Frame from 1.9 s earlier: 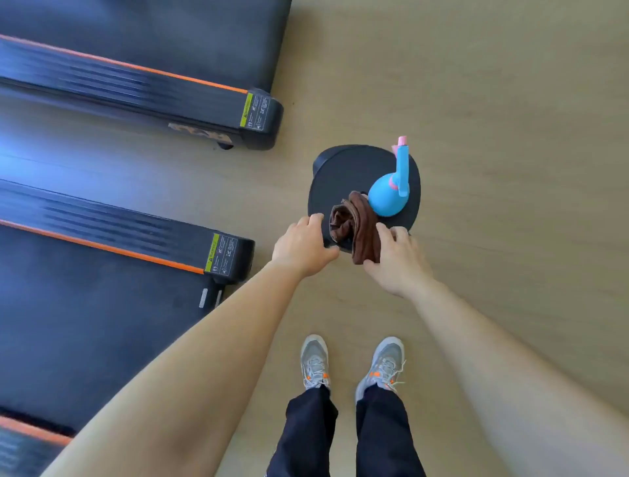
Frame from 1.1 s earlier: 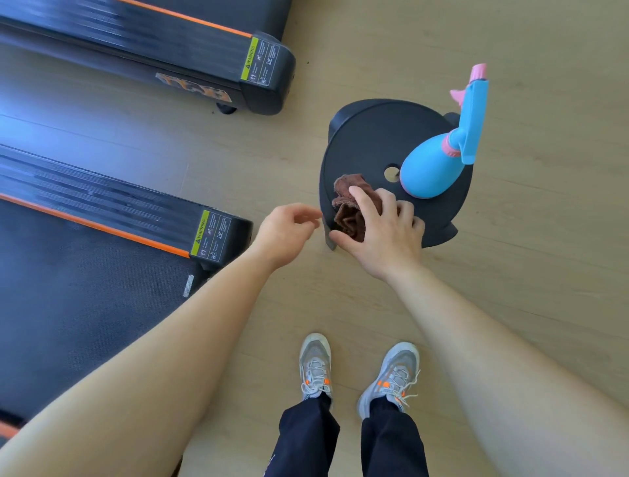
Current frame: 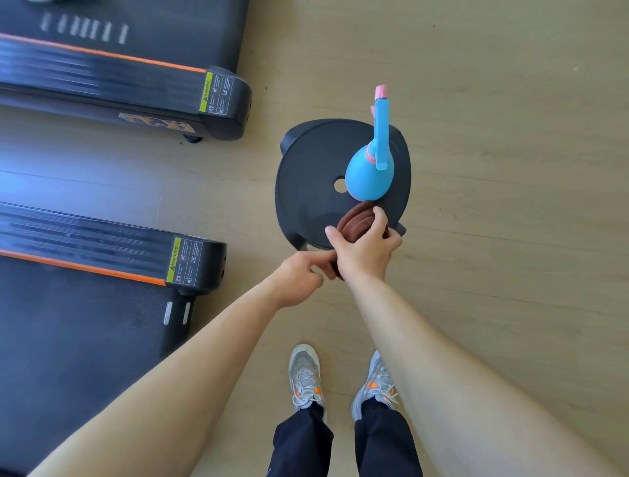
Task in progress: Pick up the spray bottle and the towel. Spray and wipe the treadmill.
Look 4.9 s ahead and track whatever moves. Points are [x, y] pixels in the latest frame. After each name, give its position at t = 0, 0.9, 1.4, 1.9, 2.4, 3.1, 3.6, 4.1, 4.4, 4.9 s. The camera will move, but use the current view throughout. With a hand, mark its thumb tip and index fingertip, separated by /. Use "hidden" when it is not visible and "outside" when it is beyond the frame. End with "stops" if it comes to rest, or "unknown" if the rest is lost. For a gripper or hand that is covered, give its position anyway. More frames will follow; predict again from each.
blue spray bottle with pink nozzle: [371, 165] [377, 161] [222, 298] hidden hidden hidden hidden hidden outside outside
brown towel: [356, 228] [448, 212] [339, 254] hidden hidden hidden hidden hidden outside outside
left hand: [309, 280]/[349, 260] [394, 133]/[385, 97] [219, 262]/[212, 197] unknown
right hand: [327, 230]/[374, 208] [435, 192]/[455, 170] [304, 229]/[315, 183] unknown

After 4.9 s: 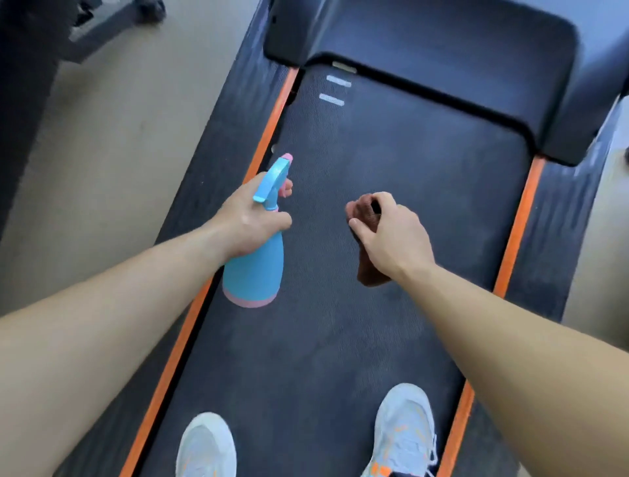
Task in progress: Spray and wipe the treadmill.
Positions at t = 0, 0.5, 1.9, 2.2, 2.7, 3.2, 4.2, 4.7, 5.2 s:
blue spray bottle with pink nozzle: [258, 251] [291, 178] [271, 161] [266, 162] [264, 165] [261, 163] [277, 170] [298, 162] [312, 161]
brown towel: [368, 239] [379, 150] [345, 93] [321, 135] [309, 120] [304, 101] [342, 95] [365, 101] [386, 123]
left hand: [284, 216]/[295, 182] [315, 151]/[319, 140] [292, 129]/[304, 100] [286, 127]/[290, 113] [281, 130]/[289, 105] [278, 128]/[286, 100] [296, 135]/[304, 114] [321, 130]/[327, 120] [337, 132]/[341, 125]
right hand: [354, 218]/[369, 204] [374, 141]/[387, 124] [334, 81]/[344, 73] [316, 139]/[321, 131] [306, 120]/[310, 113] [299, 97]/[304, 93] [333, 86]/[339, 77] [362, 94]/[368, 85] [383, 118]/[391, 104]

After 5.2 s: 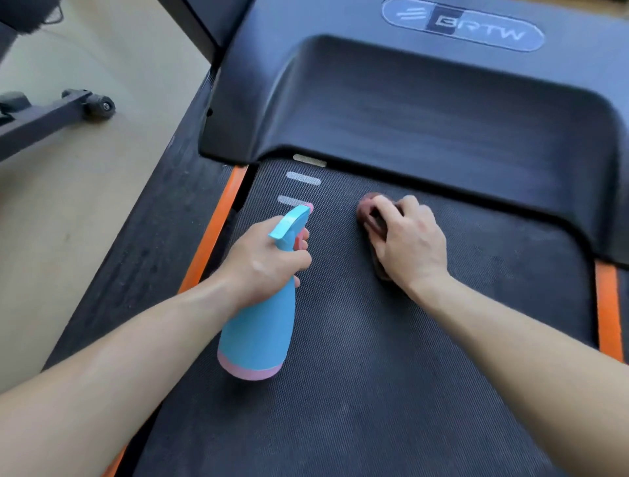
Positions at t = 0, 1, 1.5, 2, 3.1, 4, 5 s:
blue spray bottle with pink nozzle: [261, 310] [276, 306] [254, 311] [197, 332] [149, 366] [159, 340] [122, 371]
brown towel: [374, 229] [377, 288] [342, 299] [302, 289] [242, 232] [249, 243] [222, 335]
left hand: [299, 258]/[304, 248] [318, 255]/[329, 230] [294, 261]/[304, 246] [239, 274]/[254, 230] [181, 300]/[195, 244] [195, 279]/[212, 232] [165, 301]/[183, 252]
right hand: [368, 224]/[377, 204] [376, 298]/[377, 275] [344, 308]/[343, 286] [302, 297]/[303, 275] [237, 234]/[244, 217] [244, 244]/[252, 226] [226, 346]/[225, 321]

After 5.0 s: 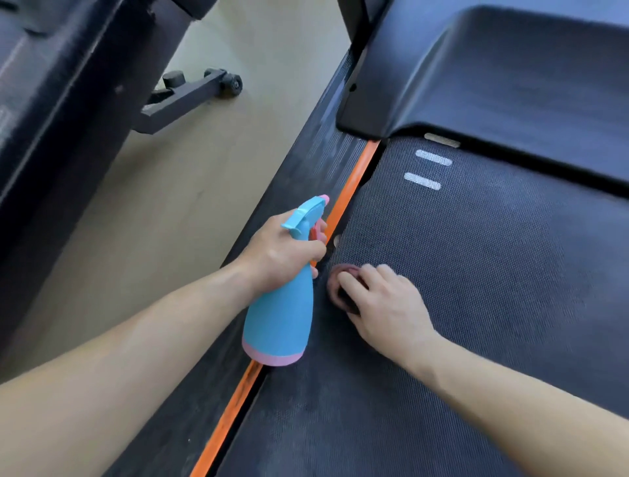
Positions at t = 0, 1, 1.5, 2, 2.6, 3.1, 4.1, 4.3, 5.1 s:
blue spray bottle with pink nozzle: [282, 299] [355, 328] [527, 331] [495, 357] [483, 308] [479, 294] [478, 292] [479, 294] [508, 295]
brown towel: [345, 291] [450, 341] outside [626, 408] outside [605, 306] [526, 337] [572, 240] [618, 303]
left hand: [318, 249]/[335, 210] [393, 278]/[425, 239] [617, 315]/[613, 300] [579, 348]/[570, 337] [546, 277]/[573, 258] [539, 261]/[568, 241] [551, 251]/[535, 247] [550, 252]/[539, 245] [583, 264]/[607, 238]
right hand: [347, 302]/[349, 279] [458, 356]/[449, 326] [628, 408]/outside [619, 405]/outside [626, 293]/outside [601, 312]/[615, 294] [525, 344]/[528, 325] [563, 233]/[580, 217] [609, 302]/[625, 283]

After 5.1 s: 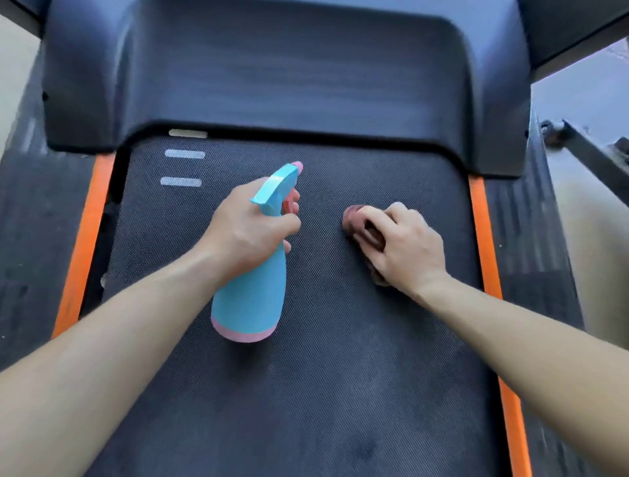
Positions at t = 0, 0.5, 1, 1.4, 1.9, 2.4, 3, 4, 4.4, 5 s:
blue spray bottle with pink nozzle: [253, 275] [291, 262] [296, 259] [287, 255] [285, 253] [287, 250] [294, 261] [317, 292] [318, 305] [287, 328]
brown towel: [365, 235] [433, 198] [388, 193] [364, 183] [374, 223] [390, 231] [443, 275] [437, 301] [423, 262] [404, 338]
left hand: [296, 224]/[310, 193] [335, 217]/[336, 200] [340, 209]/[336, 203] [327, 203]/[329, 178] [325, 203]/[334, 181] [324, 204]/[338, 183] [339, 218]/[342, 204] [371, 256]/[380, 241] [369, 273]/[386, 256] [349, 297]/[355, 281]
right hand: [358, 238]/[364, 217] [429, 189]/[445, 178] [385, 197]/[393, 183] [360, 182]/[365, 168] [374, 228]/[380, 212] [391, 240]/[402, 216] [444, 278]/[463, 260] [434, 308]/[452, 288] [418, 267]/[435, 251] [398, 350]/[411, 321]

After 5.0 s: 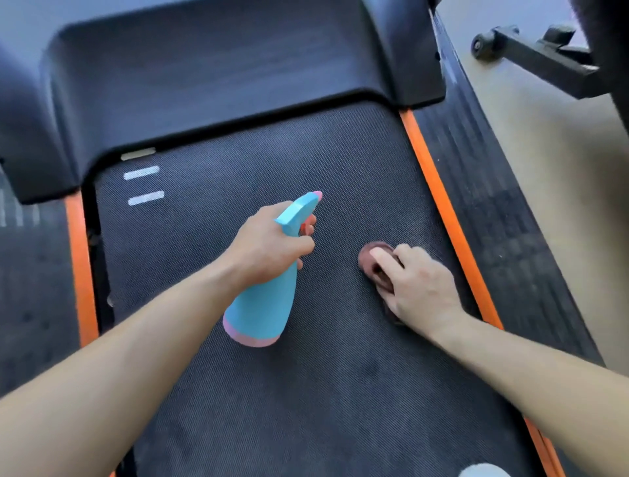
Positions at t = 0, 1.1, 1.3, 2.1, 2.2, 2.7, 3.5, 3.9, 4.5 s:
blue spray bottle with pink nozzle: [266, 286] [304, 292] [303, 298] [332, 420] [329, 422] [315, 452] [288, 434] [278, 425] [263, 413]
brown towel: [378, 270] [403, 254] [402, 234] [420, 342] [420, 346] [422, 335] [396, 313] [385, 338] [359, 324]
left hand: [309, 245]/[313, 232] [346, 251]/[354, 233] [346, 259]/[355, 234] [377, 370]/[382, 350] [372, 371]/[380, 352] [353, 388]/[357, 384] [319, 369]/[333, 333] [316, 368]/[320, 342] [292, 358]/[304, 325]
right hand: [377, 282]/[380, 254] [405, 259]/[411, 241] [398, 240]/[408, 218] [416, 350]/[423, 324] [415, 353]/[424, 328] [420, 339]/[433, 314] [389, 315]/[396, 293] [381, 344]/[387, 324] [358, 327]/[362, 309]

